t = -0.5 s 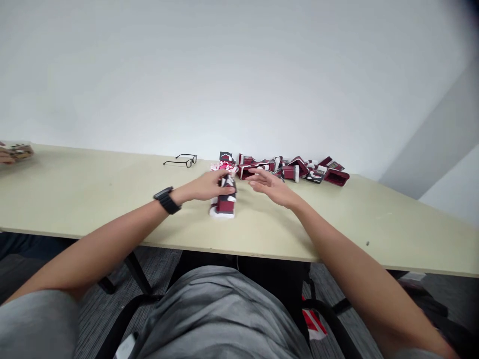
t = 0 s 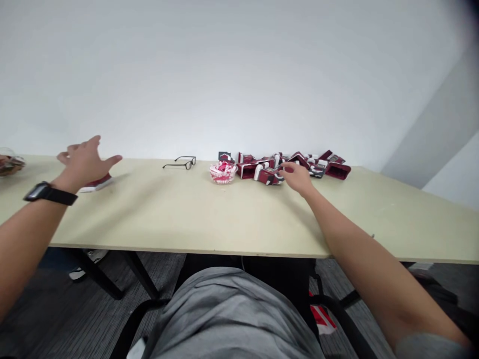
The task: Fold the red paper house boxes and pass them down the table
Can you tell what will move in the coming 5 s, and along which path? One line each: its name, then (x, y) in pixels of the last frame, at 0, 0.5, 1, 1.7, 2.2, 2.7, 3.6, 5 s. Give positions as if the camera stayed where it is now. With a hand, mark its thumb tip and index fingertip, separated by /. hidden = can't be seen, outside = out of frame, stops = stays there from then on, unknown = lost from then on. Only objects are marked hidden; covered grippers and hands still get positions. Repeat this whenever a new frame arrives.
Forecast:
red paper house with snowy roof: (268, 176) (268, 178) (268, 186) (264, 182) (264, 178) (265, 182) (253, 186) (252, 190)
small red and white lettered sign: hidden hidden hidden hidden hidden (230, 172) (248, 186) (245, 187)
right hand: (281, 172)/(280, 167) (268, 183)/(278, 176) (265, 177)/(275, 167) (263, 194)/(270, 166) (271, 179)/(277, 162) (267, 174)/(276, 162) (263, 196)/(255, 169) (259, 199)/(250, 170)

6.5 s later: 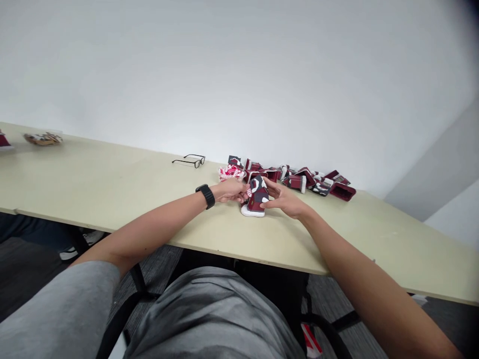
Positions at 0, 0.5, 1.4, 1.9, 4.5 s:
red paper house with snowy roof: (255, 195) (252, 196) (150, 164) stops
red paper house with snowy roof: (257, 176) (257, 176) (257, 176) (257, 176) (266, 188)
left hand: (251, 189)/(247, 194) (263, 190)/(258, 179) unknown
right hand: (260, 207)/(257, 176) (256, 204)/(254, 178) (257, 184)/(254, 181) (262, 187)/(260, 184) (261, 193)/(265, 182)

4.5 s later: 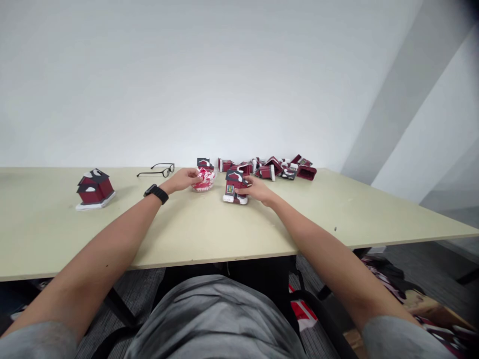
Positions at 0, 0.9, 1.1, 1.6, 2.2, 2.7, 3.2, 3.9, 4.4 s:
red paper house with snowy roof: (237, 186) (234, 187) (234, 187) (235, 189) (230, 190) (164, 204) (81, 192) outside outside
small red and white lettered sign: (201, 176) (233, 180) (234, 180) (233, 184) (230, 185) hidden hidden hidden hidden
left hand: (204, 178)/(197, 183) (229, 183)/(233, 179) (230, 182)/(234, 180) (224, 182)/(234, 183) (229, 180)/(230, 178) (172, 191)/(177, 188) (97, 197)/(100, 188) (213, 181)/(212, 176) unknown
right hand: (234, 191)/(237, 180) (231, 188)/(237, 184) (230, 188)/(237, 185) (230, 191)/(236, 187) (228, 194)/(239, 185) (223, 195)/(227, 184) (224, 196)/(226, 187) (238, 189)/(237, 183) (250, 177)/(251, 172)

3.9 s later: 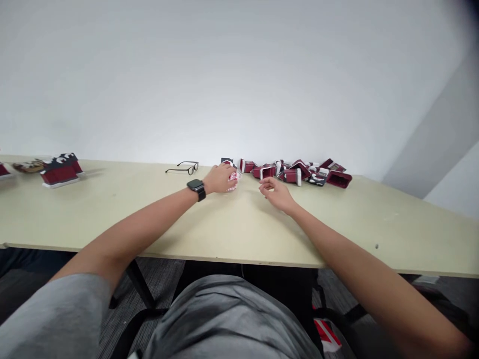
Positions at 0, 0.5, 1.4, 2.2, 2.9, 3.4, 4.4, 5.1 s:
red paper house with snowy roof: (264, 172) (264, 178) (265, 191) (265, 183) (273, 181) (272, 176) (270, 183) (273, 183)
small red and white lettered sign: hidden hidden hidden hidden (238, 174) (253, 170) (258, 175) (260, 175)
right hand: (261, 190)/(260, 185) (275, 179)/(275, 174) (257, 187)/(264, 175) (263, 178)/(264, 177) (272, 184)/(265, 182) (279, 178)/(263, 175) (272, 181)/(258, 181) (272, 182)/(261, 179)

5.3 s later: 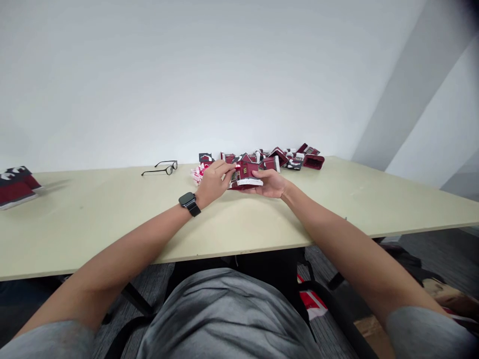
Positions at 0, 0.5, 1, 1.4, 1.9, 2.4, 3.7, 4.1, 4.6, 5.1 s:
red paper house with snowy roof: (246, 174) (246, 174) (236, 192) (237, 187) (157, 209) outside (5, 189) stops
red paper house with snowy roof: (206, 158) (206, 158) (206, 158) (206, 158) (206, 158) (206, 158) (207, 159) (204, 151) (235, 167) (240, 165)
left hand: (233, 170)/(237, 167) (235, 167)/(233, 167) (226, 153)/(235, 176) (246, 163)/(237, 163) (175, 201)/(174, 191) (15, 193)/outside (208, 158)/(206, 154) (199, 146)/(202, 141) (220, 153)/(217, 155) (205, 172)/(204, 174)
right hand: (249, 173)/(240, 172) (251, 178)/(241, 173) (239, 198)/(228, 194) (237, 196)/(229, 186) (238, 196)/(224, 187) (236, 194)/(226, 190) (234, 179)/(231, 180) (237, 175)/(234, 174) (234, 174)/(235, 172) (240, 170)/(239, 170)

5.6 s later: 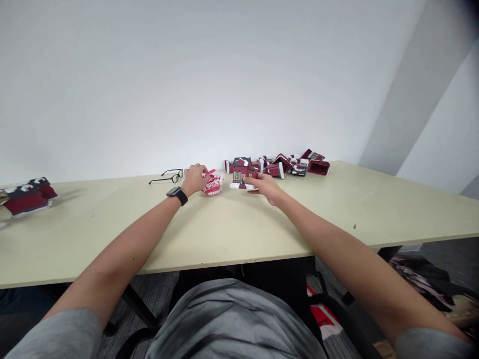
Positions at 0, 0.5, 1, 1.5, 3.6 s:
small red and white lettered sign: (210, 173) (239, 173) (237, 172) (237, 174) hidden
left hand: (210, 174)/(207, 175) (234, 175)/(234, 175) (231, 175)/(231, 177) (227, 177)/(231, 180) unknown

